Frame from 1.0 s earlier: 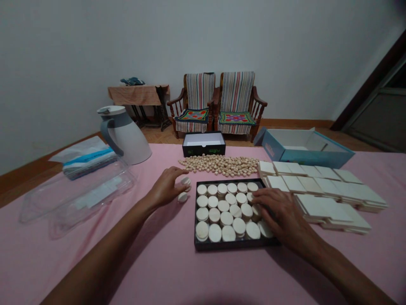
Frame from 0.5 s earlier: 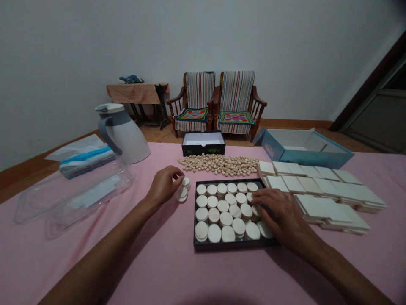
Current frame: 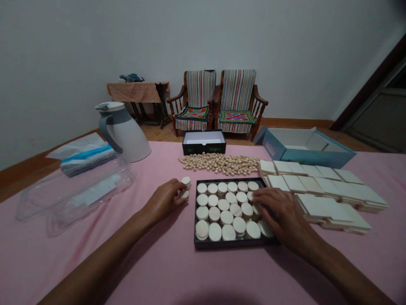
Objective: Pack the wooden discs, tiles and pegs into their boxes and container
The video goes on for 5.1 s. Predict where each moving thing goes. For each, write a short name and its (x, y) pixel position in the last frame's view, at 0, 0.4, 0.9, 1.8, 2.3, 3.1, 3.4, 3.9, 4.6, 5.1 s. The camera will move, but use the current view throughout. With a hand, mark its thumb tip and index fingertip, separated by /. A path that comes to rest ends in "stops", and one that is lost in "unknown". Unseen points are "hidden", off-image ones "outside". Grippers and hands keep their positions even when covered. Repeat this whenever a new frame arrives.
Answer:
round wooden disc: (183, 194) (196, 192) (203, 198) hidden hidden hidden hidden hidden hidden hidden
round wooden disc: (186, 180) hidden hidden (200, 180) (223, 204) hidden hidden hidden hidden hidden
round wooden disc: hidden hidden hidden hidden (187, 181) (186, 182) (213, 183) (222, 187) hidden hidden
round wooden disc: hidden hidden hidden hidden hidden hidden hidden (187, 182) (186, 180) (244, 193)
left hand: (187, 198)/(188, 192) (199, 196)/(200, 187) (212, 194)/(210, 187) (200, 185)/(200, 178) (224, 214)/(226, 199) (187, 184)/(186, 180) (213, 187)/(212, 180) (227, 193)/(224, 187) (189, 184)/(189, 179) (248, 201)/(246, 191)
right hand: (261, 207)/(252, 204) (261, 206)/(252, 203) (261, 207)/(252, 203) (273, 200)/(266, 196) (272, 203)/(265, 199) stops

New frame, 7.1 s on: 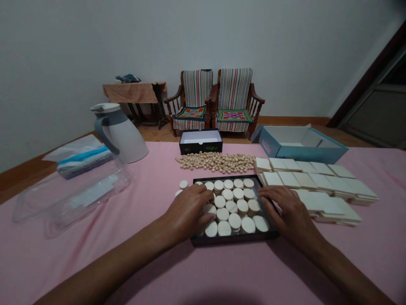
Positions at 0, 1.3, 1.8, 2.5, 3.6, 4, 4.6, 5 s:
round wooden disc: (179, 193) (180, 194) (201, 192) (204, 197) hidden hidden hidden hidden
round wooden disc: hidden hidden hidden hidden hidden hidden (180, 194) (212, 207)
left hand: (213, 215)/(213, 206) (182, 199)/(186, 191) (203, 198)/(207, 187) (206, 206)/(209, 196) (202, 217)/(205, 205) (187, 192)/(189, 188) (181, 196)/(182, 192) (212, 214)/(213, 201)

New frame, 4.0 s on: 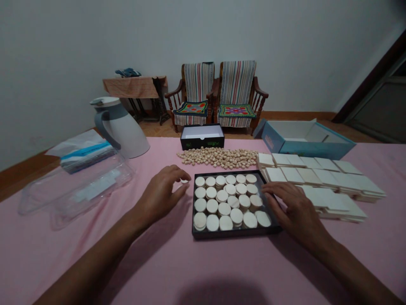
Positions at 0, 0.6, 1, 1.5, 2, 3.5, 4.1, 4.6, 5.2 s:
round wooden disc: hidden (181, 189) (214, 202) hidden hidden hidden hidden hidden hidden
round wooden disc: hidden hidden hidden hidden (182, 190) (180, 190) (199, 202) stops
left hand: (188, 187)/(190, 183) (182, 191)/(183, 188) (214, 209)/(215, 197) (208, 189)/(209, 183) (186, 183)/(187, 177) (181, 193)/(182, 186) (197, 208)/(201, 197) (198, 194)/(204, 191) (184, 185)/(188, 180)

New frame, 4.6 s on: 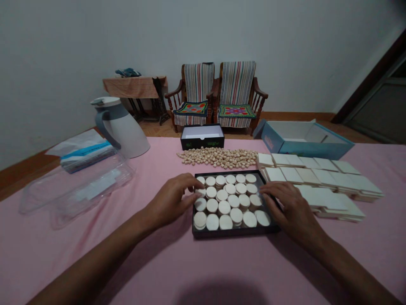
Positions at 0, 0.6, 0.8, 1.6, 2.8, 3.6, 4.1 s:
black box lid with green print: (202, 137) (202, 137) (202, 137) (202, 137) (202, 137) (204, 120) (229, 113)
left hand: (198, 194)/(204, 191) (185, 184)/(188, 179) (187, 191)/(192, 180) (194, 201)/(195, 185) (186, 156)/(186, 151) (192, 140)/(192, 143) (195, 145)/(200, 143)
right hand: (265, 197)/(260, 195) (265, 197)/(259, 194) (264, 198)/(259, 194) (268, 195)/(262, 187) (259, 180)/(257, 182) (260, 164)/(257, 158) unknown

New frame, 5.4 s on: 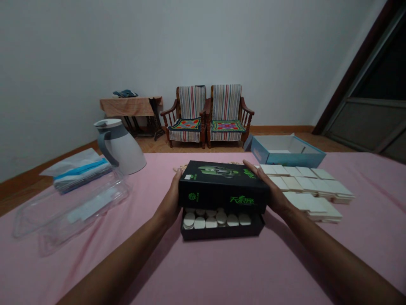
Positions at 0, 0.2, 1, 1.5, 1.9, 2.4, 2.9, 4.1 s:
black box base: (222, 224) (222, 224) (222, 224) hidden hidden hidden (222, 223) (230, 153)
black box lid with green print: (222, 184) (224, 193) (222, 202) (221, 204) (220, 204) (220, 206) (221, 209) (229, 144)
left hand: (183, 169)/(198, 168) (184, 179)/(197, 176) (189, 196)/(195, 188) (189, 188)/(186, 177) (212, 210)/(213, 187) (214, 214)/(213, 190) (195, 200)/(194, 190) (214, 145)/(212, 141)
right hand: (257, 173)/(246, 162) (260, 177)/(247, 166) (250, 186)/(250, 169) (252, 186)/(251, 172) (233, 214)/(236, 186) (231, 214)/(235, 189) unknown

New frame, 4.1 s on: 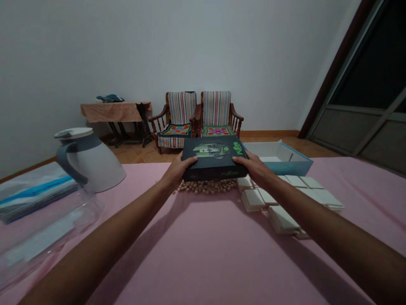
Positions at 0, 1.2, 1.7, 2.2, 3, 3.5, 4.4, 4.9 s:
pile of small wooden pegs: (208, 186) (208, 186) (208, 186) (205, 182) (204, 187) (200, 188) (203, 183) (197, 186)
left hand: (197, 158)/(197, 153) (206, 157)/(204, 155) (215, 175)/(214, 173) (225, 182)/(218, 176) (213, 195)/(212, 186) (213, 240)/(218, 208) (203, 197)/(205, 187) (188, 217)/(191, 211)

